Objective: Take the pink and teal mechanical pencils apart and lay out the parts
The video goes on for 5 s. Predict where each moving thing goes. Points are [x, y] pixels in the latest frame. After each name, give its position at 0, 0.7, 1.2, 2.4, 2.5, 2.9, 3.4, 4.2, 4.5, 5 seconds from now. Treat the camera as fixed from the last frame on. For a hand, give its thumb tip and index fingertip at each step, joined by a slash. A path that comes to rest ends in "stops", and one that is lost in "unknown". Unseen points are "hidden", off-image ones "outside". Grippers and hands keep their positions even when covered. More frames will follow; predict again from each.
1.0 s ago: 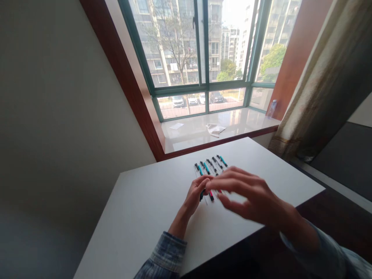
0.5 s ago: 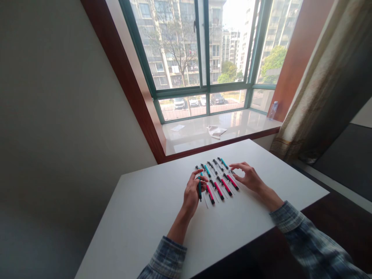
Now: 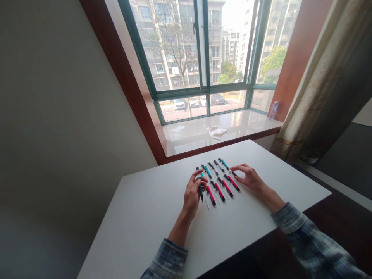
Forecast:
teal pencil barrel with black grip: [201, 191] [204, 190] [210, 190] [246, 172] [244, 177] [243, 179] [239, 179] stops
left hand: [202, 179]/[203, 171] [205, 179]/[203, 176] [208, 181]/[206, 178] [213, 184]/[211, 183] [213, 184]/[211, 183] [214, 185]/[211, 185] [214, 185]/[212, 185] [218, 189]/[217, 188] [223, 195]/[222, 194] [218, 187]/[217, 182]
right hand: [234, 176]/[230, 170] [216, 196]/[214, 188] [211, 198]/[213, 193] [249, 177]/[244, 174] [250, 180]/[245, 178] [248, 186]/[242, 182] [244, 185]/[240, 184] [233, 191]/[231, 186] [221, 195]/[220, 193] [236, 174]/[234, 174]

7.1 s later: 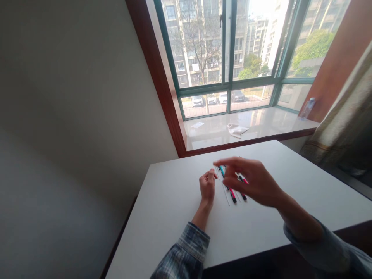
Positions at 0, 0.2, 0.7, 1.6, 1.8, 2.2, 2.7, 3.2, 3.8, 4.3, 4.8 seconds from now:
black pencil top piece: [218, 163] [218, 163] [218, 163] [217, 162] [211, 159] [205, 161] stops
right hand: [232, 183]/[227, 168] [224, 165]/[217, 151] [222, 168]/[214, 155] [220, 167]/[213, 156] [216, 165]/[210, 154] [211, 166]/[206, 154] [217, 162]/[213, 163] [216, 160]/[215, 161] [213, 162]/[212, 161] [212, 163]/[211, 163] [212, 162]/[213, 167]

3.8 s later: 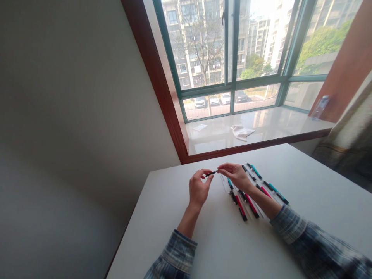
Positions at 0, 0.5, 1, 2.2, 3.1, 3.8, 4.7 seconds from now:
teal pencil barrel with black grip: [230, 184] [230, 184] [230, 184] [230, 184] [230, 184] [228, 178] [225, 176]
right hand: [219, 170]/[218, 169] [218, 172]/[217, 171] [219, 171]/[219, 176] [218, 173]/[221, 179] [226, 171]/[226, 170] [226, 176]/[225, 173] [227, 179]/[225, 172]

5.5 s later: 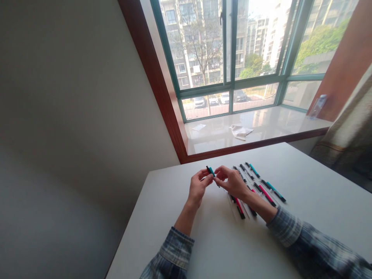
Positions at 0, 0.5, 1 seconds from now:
right hand: [215, 179]/[215, 175] [222, 172]/[220, 172] [223, 176]/[221, 177]

